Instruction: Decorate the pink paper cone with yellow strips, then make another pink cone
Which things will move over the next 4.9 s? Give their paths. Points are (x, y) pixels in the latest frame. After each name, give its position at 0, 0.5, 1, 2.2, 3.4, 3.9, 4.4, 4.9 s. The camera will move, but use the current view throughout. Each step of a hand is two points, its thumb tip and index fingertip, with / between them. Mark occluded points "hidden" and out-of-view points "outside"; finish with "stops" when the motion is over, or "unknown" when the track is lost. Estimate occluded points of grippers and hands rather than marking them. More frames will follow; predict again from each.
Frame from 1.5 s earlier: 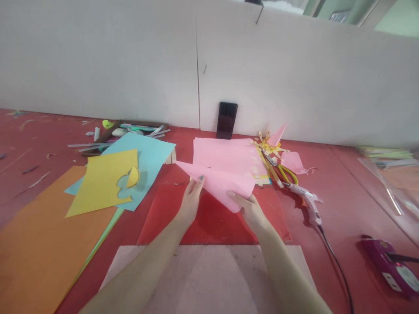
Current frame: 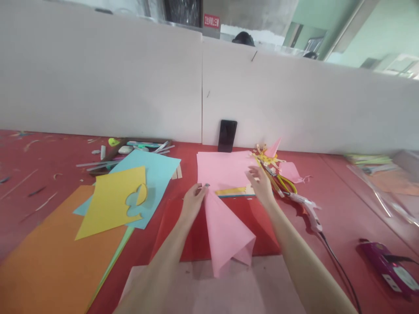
large pink paper cone: (226, 231) (228, 233) (229, 230) (232, 185) (252, 174) (255, 173) (253, 173) (246, 173)
left hand: (207, 187)/(208, 188) (210, 190)/(210, 196) (210, 190)/(211, 197) (194, 181)/(193, 186) (231, 208)/(230, 212) (229, 205)/(227, 216) (231, 210)/(225, 218) (231, 205)/(228, 217)
right hand: (247, 173)/(248, 170) (222, 150)/(229, 145) (222, 151)/(226, 149) (242, 193)/(237, 195) (237, 197)/(238, 195) (237, 197)/(238, 199) (237, 197)/(237, 200) (236, 200)/(234, 201)

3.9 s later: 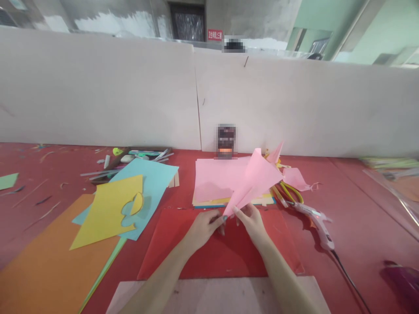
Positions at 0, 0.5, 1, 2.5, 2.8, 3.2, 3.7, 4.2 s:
large pink paper cone: (253, 181) (252, 181) (244, 181) (248, 184) (249, 183) (249, 182) (248, 180) (250, 237)
left hand: (226, 217)/(224, 228) (228, 221)/(221, 230) (226, 217)/(224, 229) (227, 219)/(223, 223) (229, 220)/(229, 221) (226, 218)/(225, 223) (223, 216)/(226, 213) (210, 200)/(216, 201)
right hand: (234, 208)/(236, 209) (234, 208)/(235, 210) (232, 211)/(231, 212) (235, 207)/(236, 211) (235, 207)/(236, 211) (235, 207)/(235, 205) (236, 208)/(235, 196) (228, 206)/(226, 205)

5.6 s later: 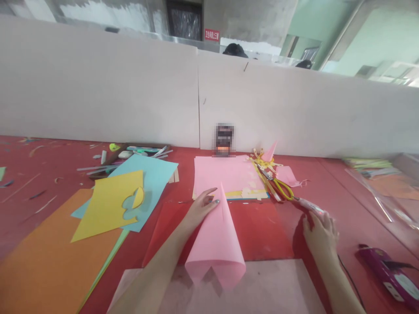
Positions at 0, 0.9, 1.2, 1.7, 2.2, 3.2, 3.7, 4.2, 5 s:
large pink paper cone: (217, 240) (220, 253) (220, 263) (219, 266) (220, 266) (218, 263) (212, 257) (215, 261) (220, 264)
left hand: (218, 200)/(216, 190) (214, 196)/(219, 198) (216, 200)/(215, 208) (215, 201)/(214, 209) (216, 199)/(215, 209) (215, 200)/(215, 208) stops
right hand: (308, 220)/(309, 211) (224, 206)/(224, 190) (220, 213)/(217, 197) (219, 218)/(218, 195) (219, 214)/(218, 194) (219, 215)/(216, 196) (215, 216)/(215, 196) (220, 202)/(219, 205) (218, 207)/(220, 218)

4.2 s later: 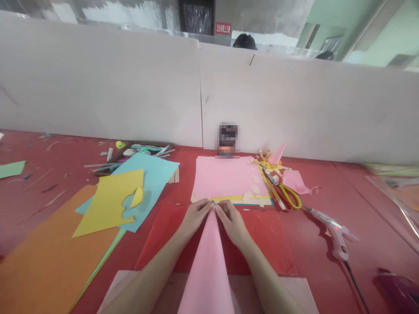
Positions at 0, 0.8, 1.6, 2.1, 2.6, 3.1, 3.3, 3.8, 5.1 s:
large pink paper cone: (209, 270) (214, 273) (215, 271) (228, 265) (222, 268) (221, 268) (220, 266) (217, 265) (222, 246)
left hand: (213, 204)/(211, 212) (213, 204)/(210, 211) (211, 200)/(213, 210) (221, 193)/(221, 199) (217, 190)/(220, 199) (219, 193)/(220, 200) (219, 193)/(220, 199) (222, 194)/(221, 201) (222, 209)/(222, 211)
right hand: (219, 207)/(217, 209) (215, 213)/(218, 224) (216, 213)/(218, 223) (225, 206)/(220, 212) (223, 207)/(220, 211) (222, 207)/(219, 212) (222, 207)/(219, 213) (221, 206)/(221, 212) (226, 203)/(222, 205)

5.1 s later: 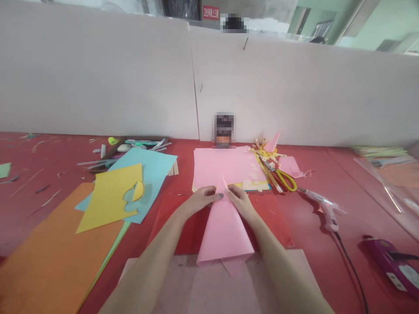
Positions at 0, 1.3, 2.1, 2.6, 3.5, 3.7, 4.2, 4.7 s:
large pink paper cone: (225, 229) (220, 219) (221, 207) (220, 206) (223, 200) stops
right hand: (226, 190)/(222, 192) (225, 198)/(227, 198) (230, 199)/(228, 195) (231, 198)/(228, 196) (230, 201)/(225, 193) (230, 201)/(226, 192) (234, 196)/(230, 191) (235, 195)/(230, 190)

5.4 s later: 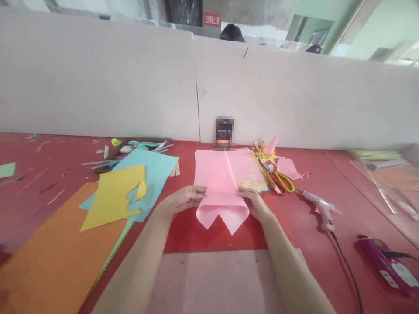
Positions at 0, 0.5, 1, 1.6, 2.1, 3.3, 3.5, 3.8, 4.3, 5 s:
large pink paper cone: (222, 196) (222, 199) (222, 201) (222, 209) (223, 205) stops
left hand: (206, 198)/(214, 192) (209, 196)/(214, 191) (222, 197)/(222, 195) (223, 197)/(225, 196) (220, 195)/(223, 194) (215, 188)/(217, 186) (211, 184)/(214, 187) (209, 183)/(214, 183) (207, 187)/(213, 184) (207, 183)/(212, 187)
right hand: (238, 195)/(233, 191) (238, 194)/(235, 192) (231, 198)/(225, 190) (229, 199)/(233, 195) (233, 195)/(240, 195) (236, 188)/(233, 190) stops

